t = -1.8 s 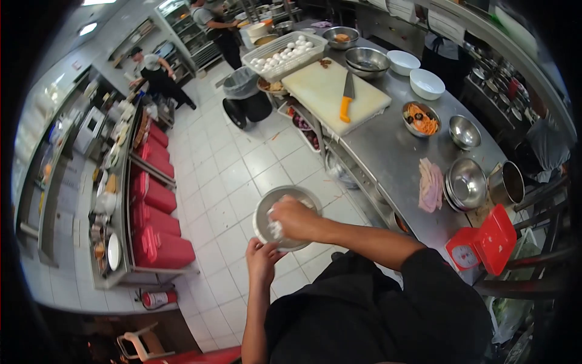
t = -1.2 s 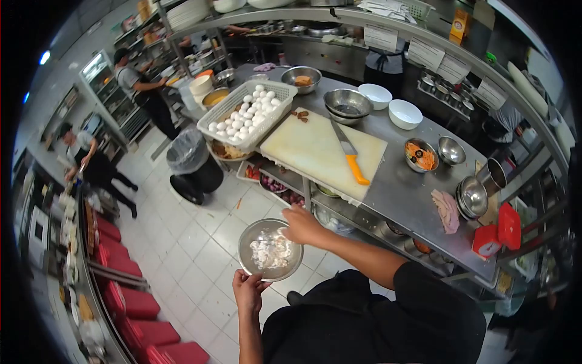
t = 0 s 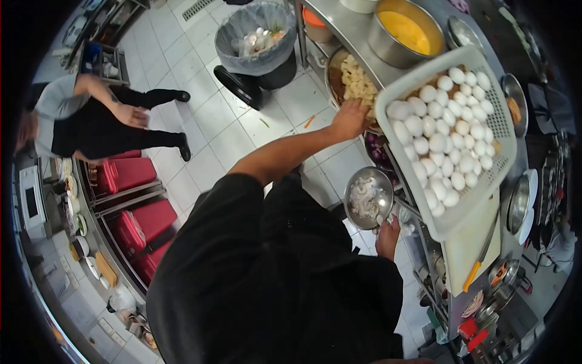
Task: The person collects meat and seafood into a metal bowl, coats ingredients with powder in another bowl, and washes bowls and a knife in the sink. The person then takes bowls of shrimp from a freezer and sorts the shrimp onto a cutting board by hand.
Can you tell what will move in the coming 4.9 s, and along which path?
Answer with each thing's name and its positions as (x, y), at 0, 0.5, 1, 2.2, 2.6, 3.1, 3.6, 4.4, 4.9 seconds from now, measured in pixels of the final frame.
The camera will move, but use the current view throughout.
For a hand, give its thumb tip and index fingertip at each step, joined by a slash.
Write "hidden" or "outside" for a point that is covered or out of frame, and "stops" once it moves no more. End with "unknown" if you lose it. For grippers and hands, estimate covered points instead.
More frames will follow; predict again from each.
metal bowl of powdered seafood: (368, 197) (349, 195) (349, 181) (353, 175) (338, 131) (346, 134) (333, 142) (324, 141) (346, 191)
handful of pale meat pieces: hidden hidden hidden (342, 73) (351, 109) (363, 129) (349, 136) (354, 167) (356, 187)
left hand: (365, 121)/(368, 106) (369, 97)/(369, 92) (361, 70)/(356, 60) (342, 74)/(344, 68) (345, 105)/(358, 94) (345, 79)/(346, 75) (349, 83)/(352, 77) (333, 120)/(340, 111) (529, 301)/(537, 292)
right hand: (379, 216)/(380, 208) (356, 211)/(359, 209) (355, 197)/(359, 194) (357, 198)/(362, 191) (351, 146)/(359, 142) (354, 155)/(358, 151) (345, 161)/(355, 158) (344, 159)/(356, 154) (369, 219)/(374, 210)

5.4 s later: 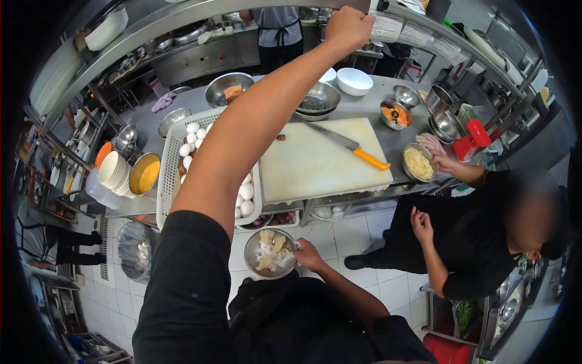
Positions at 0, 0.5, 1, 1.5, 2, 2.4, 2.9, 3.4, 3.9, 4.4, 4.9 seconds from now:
metal bowl of powdered seafood: (271, 254) (264, 253) (258, 265) (229, 255) (196, 240) (150, 148) (156, 114) (152, 120) stops
handful of pale meat pieces: (272, 242) (264, 241) (242, 236) (217, 231) (188, 223) (147, 137) (160, 109) (156, 119) (156, 119) (156, 119) hidden
stacked metal bowls with white powder: (175, 122) (175, 122) (175, 122) (175, 122) (175, 122) (175, 122) (175, 122) (191, 120) (189, 100) (226, 106) (335, 223)
thin small stick: hidden hidden hidden hidden hidden hidden (133, 265) (137, 259) (150, 256) (168, 253) hidden
left hand: (376, 19)/(368, 25) (379, 19)/(370, 25) (376, 16)/(366, 22) (378, 16)/(363, 23) (271, 82)/(259, 83) (77, 243)/(86, 248) (130, 256)/(134, 264) (133, 255)/(136, 262) (147, 254)/(149, 261) (168, 256)/(174, 265) (227, 275)/(225, 279)
right hand: (294, 253)/(294, 245) (288, 248)/(286, 239) (257, 250)/(254, 245) (245, 248)/(241, 240) (213, 220)/(206, 211) (161, 136)/(160, 135) (162, 111)/(165, 110) (194, 107)/(199, 105) (199, 90)/(208, 88) (245, 103)/(246, 103) (359, 224)/(360, 209)

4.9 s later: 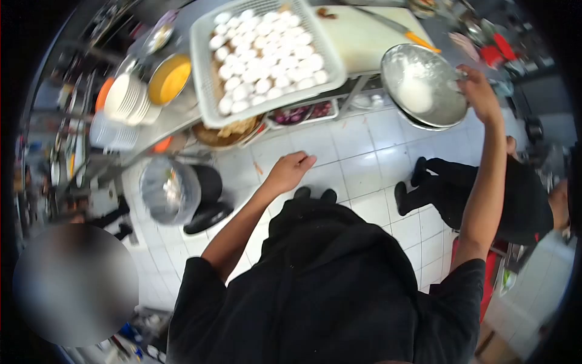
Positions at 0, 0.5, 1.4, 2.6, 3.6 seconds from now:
stacked metal bowls with white powder: (424, 86) (472, 120) (508, 128) (533, 138) (552, 162)
left hand: (313, 158)/(305, 167) (399, 133)/(388, 140) (515, 79)/(512, 86) (544, 108)/(541, 109) (513, 94)/(512, 92)
right hand: (458, 82)/(452, 72) (501, 132)/(499, 124) (527, 138)/(527, 138) (543, 146)/(543, 148) (556, 165)/(555, 166)

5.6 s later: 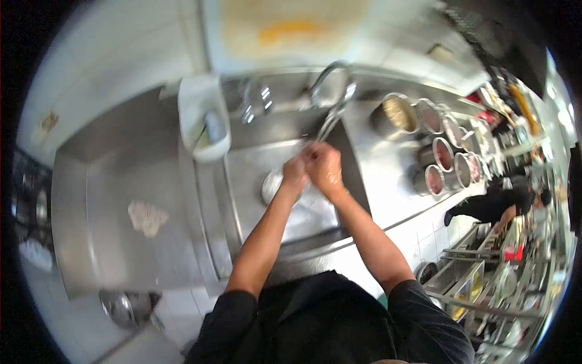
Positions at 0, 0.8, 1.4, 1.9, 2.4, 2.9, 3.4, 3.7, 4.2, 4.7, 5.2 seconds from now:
large knife with orange handle: (514, 91) (514, 91) (528, 106) (421, 216) (300, 178) (367, 211) (398, 177) stops
left hand: (312, 161)/(311, 152) (300, 172)/(295, 169) (317, 161)/(308, 156) (284, 215)/(282, 214) (303, 189)/(298, 199) (302, 149)/(308, 156) (293, 205)/(286, 204) outside unknown
right hand: (305, 157)/(306, 153) (535, 130)/(527, 133) (543, 135)/(538, 117) (449, 241)/(433, 224) (321, 200)/(311, 191) (398, 242)/(389, 224) (383, 198)/(381, 192) (276, 158)/(271, 158) (367, 159)/(365, 153) (468, 176)/(467, 174) (406, 78)/(400, 71)

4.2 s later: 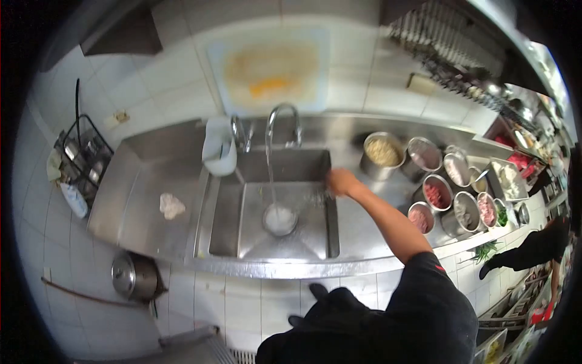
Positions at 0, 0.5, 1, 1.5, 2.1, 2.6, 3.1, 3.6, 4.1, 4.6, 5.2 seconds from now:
stained white cutting board: (269, 73) (269, 73) (269, 73) (272, 69) (236, 75) (147, 137) (145, 213) (149, 240) (143, 264) stops
right hand: (332, 186)/(333, 182) (444, 202)/(444, 200) (345, 106)/(342, 102) (301, 65)/(303, 63) (276, 30)/(282, 21) (111, 96)/(119, 87) (152, 178)/(159, 177) (152, 241)/(150, 239) (189, 358)/(188, 356) outside outside

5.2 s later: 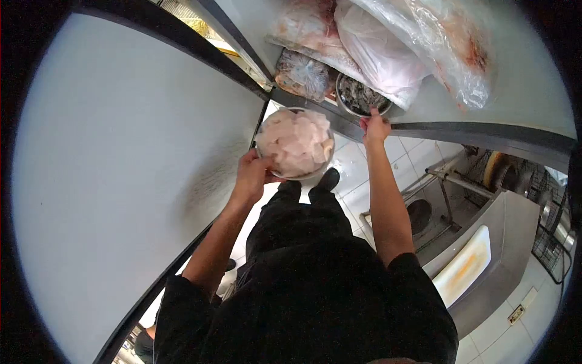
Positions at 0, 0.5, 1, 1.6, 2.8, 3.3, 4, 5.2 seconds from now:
steel freezer door: (123, 168) (123, 168) (123, 168) (123, 168) (123, 168) (123, 168) (114, 158) (113, 164)
metal bowl of pink sliced meat: (295, 143) (285, 39) (296, 13) (202, 64) stops
steel bowl of raw shrimp: (363, 95) (364, 104) (372, 178) (423, 169) (470, 166) (470, 166) (470, 166) hidden
left hand: (275, 157)/(274, 154) (261, 60)/(263, 56) (286, 25)/(291, 24) (229, 78)/(234, 80) (250, 155)/(250, 153) (216, 202)/(215, 198) (188, 220)/(184, 212) (205, 211)/(200, 202)
right hand: (375, 111)/(374, 111) (378, 120)/(376, 117) (383, 205)/(387, 208) (412, 192)/(412, 194) (333, 335)/(333, 334) (330, 325)/(330, 325) (324, 344)/(324, 352) (334, 337)/(338, 345)

